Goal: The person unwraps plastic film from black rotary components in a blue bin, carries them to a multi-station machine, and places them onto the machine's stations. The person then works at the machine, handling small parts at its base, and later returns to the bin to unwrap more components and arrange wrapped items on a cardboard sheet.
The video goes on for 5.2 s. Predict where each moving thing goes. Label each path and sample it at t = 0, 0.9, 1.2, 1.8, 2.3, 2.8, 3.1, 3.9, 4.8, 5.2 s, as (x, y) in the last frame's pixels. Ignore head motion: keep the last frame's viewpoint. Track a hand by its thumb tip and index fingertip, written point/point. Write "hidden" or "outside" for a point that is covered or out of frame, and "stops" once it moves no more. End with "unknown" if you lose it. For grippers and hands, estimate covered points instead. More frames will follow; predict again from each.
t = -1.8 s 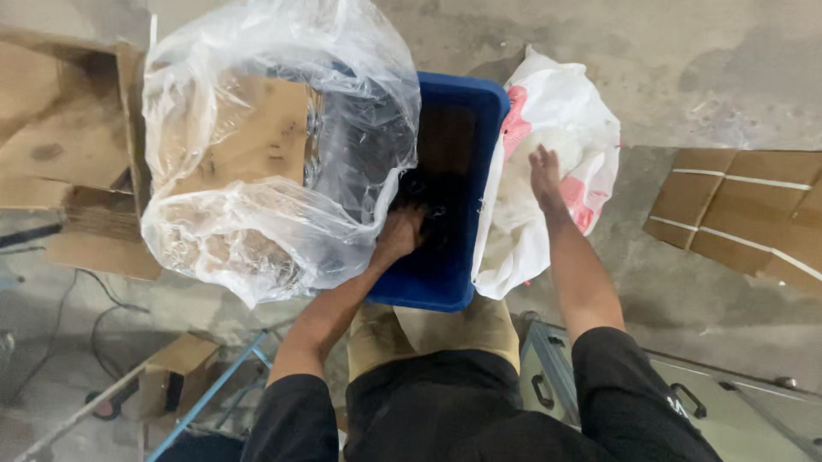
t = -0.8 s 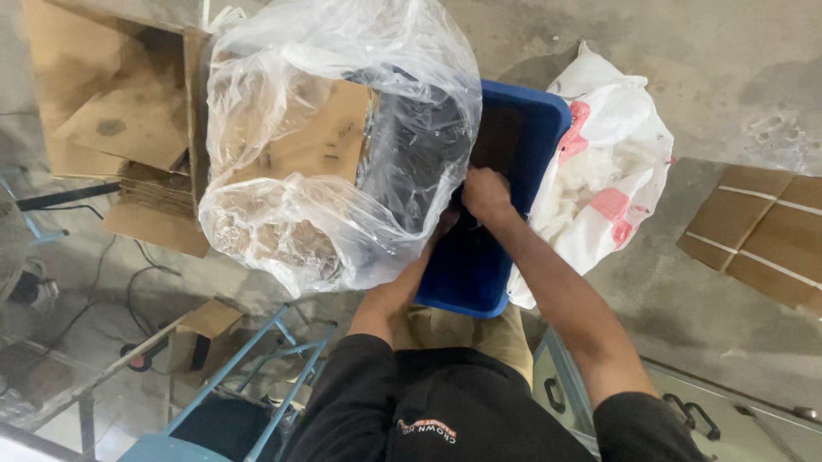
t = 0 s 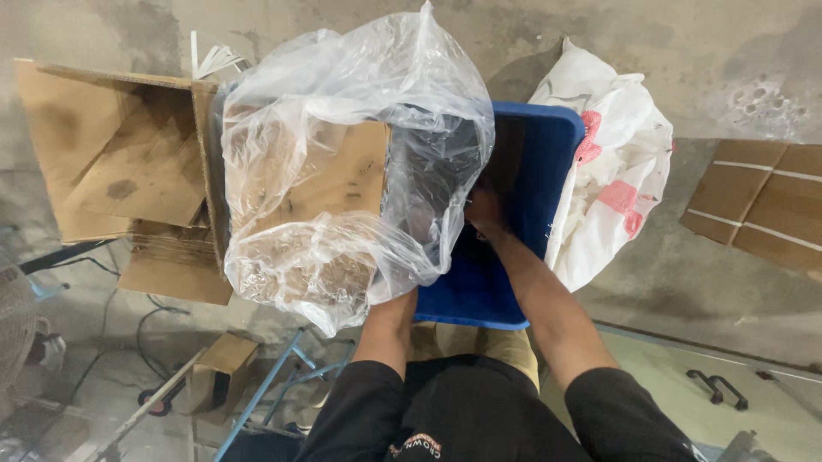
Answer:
stack of black rotary components: hidden hidden hidden (486, 225) (549, 395) outside outside outside outside hidden
stack of black rotary components: hidden hidden (469, 221) (488, 433) outside outside outside outside outside hidden
left hand: (445, 181)/(427, 171) (431, 195)/(421, 190) (428, 198)/(421, 192) (503, 203)/(493, 181) (567, 358)/(589, 374) outside outside outside outside (460, 446)/(452, 440)
right hand: (440, 193)/(454, 154) (440, 200)/(456, 162) (458, 213)/(470, 211) (495, 422)/(478, 410) outside outside outside outside outside outside

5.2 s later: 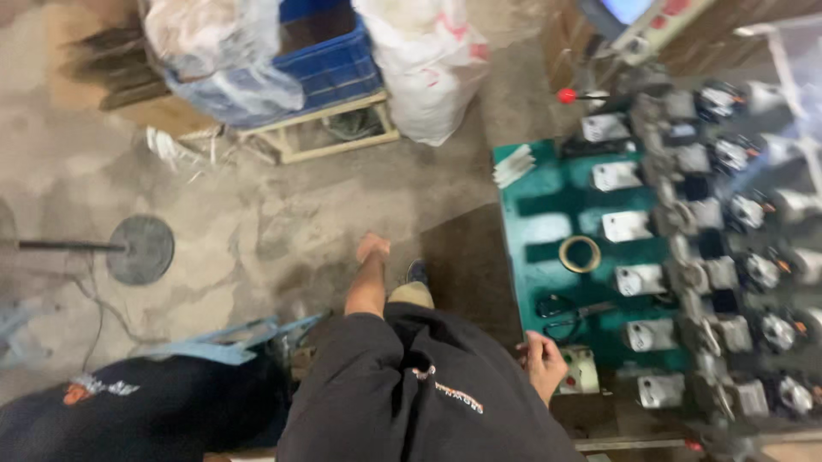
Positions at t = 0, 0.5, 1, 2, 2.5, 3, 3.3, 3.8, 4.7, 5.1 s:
stack of black rotary components: hidden hidden hidden hidden hidden hidden hidden (351, 24) (575, 433) outside
stack of black rotary components: hidden hidden hidden hidden hidden hidden (323, 10) (436, 230) outside outside
left hand: (395, 235)/(390, 241) (353, 186)/(354, 188) (281, 38)/(285, 39) (334, 74)/(330, 78) (332, 81)/(327, 85) (333, 87)/(327, 90) (329, 75)/(321, 78) (349, 22)/(378, 33) (569, 426)/(569, 433) outside
right hand: (533, 335)/(527, 336) (505, 162)/(500, 167) outside (338, 65)/(348, 62) (337, 61)/(346, 51) (318, 53)/(334, 50) (324, 9)/(332, 1) (440, 225)/(449, 241) outside outside

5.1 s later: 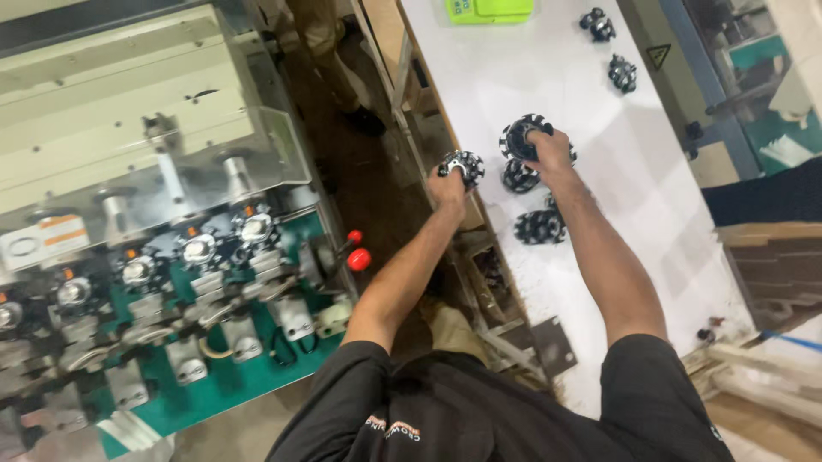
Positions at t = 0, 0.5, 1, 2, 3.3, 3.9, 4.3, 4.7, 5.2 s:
stack of black rotary components: (462, 169) (490, 114) (501, 114) hidden hidden hidden hidden hidden hidden
stack of black rotary components: (525, 139) (533, 107) (535, 103) hidden hidden hidden hidden hidden hidden
left hand: (459, 162)/(448, 153) (489, 114)/(470, 109) (506, 184)/(498, 176) outside outside outside outside outside outside
right hand: (523, 127)/(520, 123) (527, 95)/(528, 91) (536, 125)/(534, 123) (218, 445)/(215, 452) outside outside outside outside outside

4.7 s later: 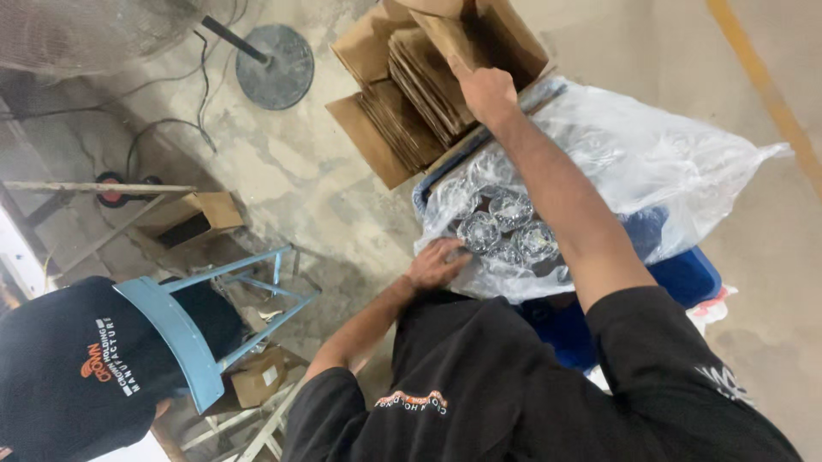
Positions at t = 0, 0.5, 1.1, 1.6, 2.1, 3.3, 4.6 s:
stained cardboard sheet: (462, 36) (480, 68) stops
large clear plastic bag: (578, 180) (585, 188) (587, 223) stops
film-wrapped black rotary component: (534, 243) (534, 243) (557, 266) (603, 313) (613, 328) hidden hidden
crumpled plastic film wrappers: hidden hidden hidden hidden hidden (559, 324) (572, 336)
left hand: (460, 270)/(472, 257) (509, 255)/(515, 239) (540, 243)/(552, 252) (620, 294)/(613, 287) (616, 309)/(619, 312) (520, 210)/(512, 206) (504, 255)/(498, 250)
right hand: (470, 83)/(447, 49) (552, 263)/(556, 255) (561, 285)/(567, 274) (640, 352)/(632, 354) (613, 339)/(607, 320) (556, 275)/(565, 255) (578, 304)/(573, 300)

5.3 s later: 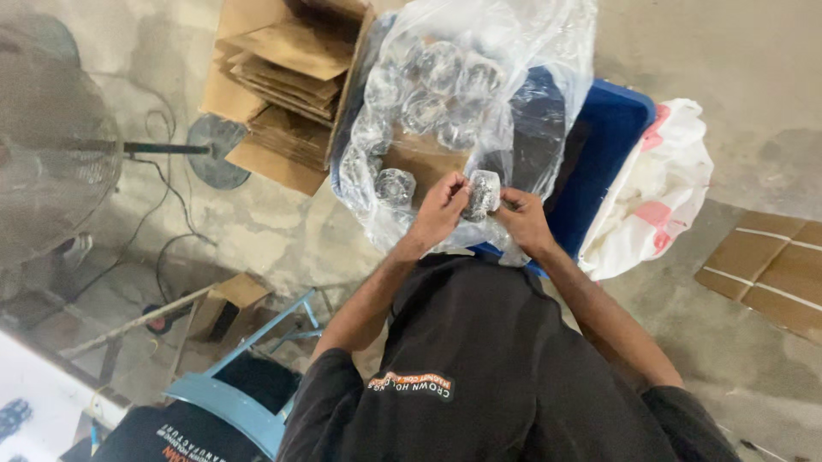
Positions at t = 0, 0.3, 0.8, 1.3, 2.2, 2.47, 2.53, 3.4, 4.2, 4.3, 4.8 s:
film-wrapped black rotary component: (482, 194) (518, 222) hidden hidden hidden hidden hidden hidden hidden hidden hidden
film-wrapped black rotary component: (394, 187) (394, 187) (394, 187) (395, 189) (520, 193) (546, 201) (549, 198) hidden hidden hidden hidden
crumpled plastic film wrappers: (514, 250) (572, 260) (552, 266) (472, 218) (564, 225) (546, 275) (561, 273) (552, 246) hidden hidden hidden
left hand: (472, 190)/(472, 193) (515, 201)/(511, 204) (477, 210)/(472, 210) (410, 206)/(392, 166) (496, 178)/(515, 174) (533, 170)/(555, 182) (535, 169)/(559, 181) (547, 224)/(544, 220) (526, 211)/(521, 204) (519, 200)/(514, 198) (519, 198)/(519, 198)
right hand: (485, 205)/(479, 196) (576, 220)/(569, 222) (550, 238)/(535, 239) (452, 198)/(454, 184) (500, 210)/(505, 203) (536, 258)/(534, 249) (554, 248)/(550, 238) (570, 226)/(567, 229) (600, 190)/(632, 169) (570, 203)/(587, 178) (615, 203)/(631, 187)

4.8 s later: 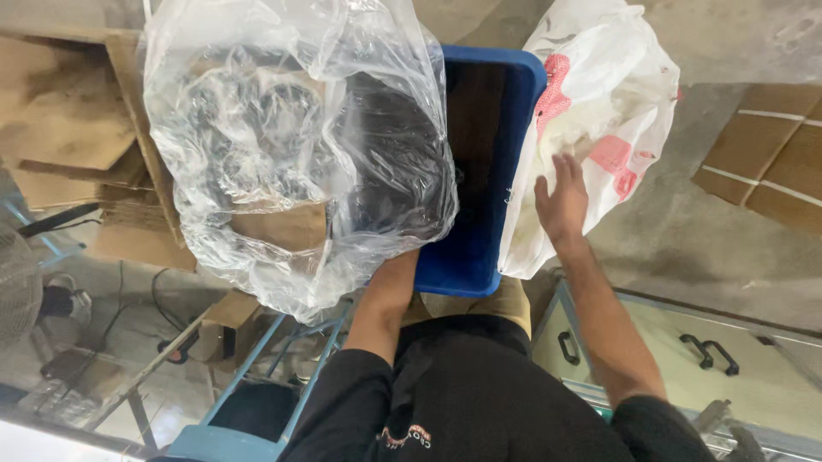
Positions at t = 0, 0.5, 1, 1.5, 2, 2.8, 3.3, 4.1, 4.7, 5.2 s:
stack of black rotary components: hidden hidden hidden hidden (441, 213) (408, 295) (540, 400) outside outside outside
stack of black rotary components: hidden hidden hidden hidden hidden (475, 325) outside outside outside outside
left hand: (436, 174)/(439, 171) (447, 174)/(452, 171) (426, 161)/(432, 160) (432, 157)/(440, 155) (434, 189)/(445, 189) (427, 280)/(442, 299) (554, 408)/(552, 404) outside outside outside
right hand: (537, 166)/(553, 140) (444, 193)/(444, 183) (442, 181)/(448, 189) (432, 164)/(443, 168) (386, 135)/(402, 130) (480, 327)/(485, 314) outside outside outside outside

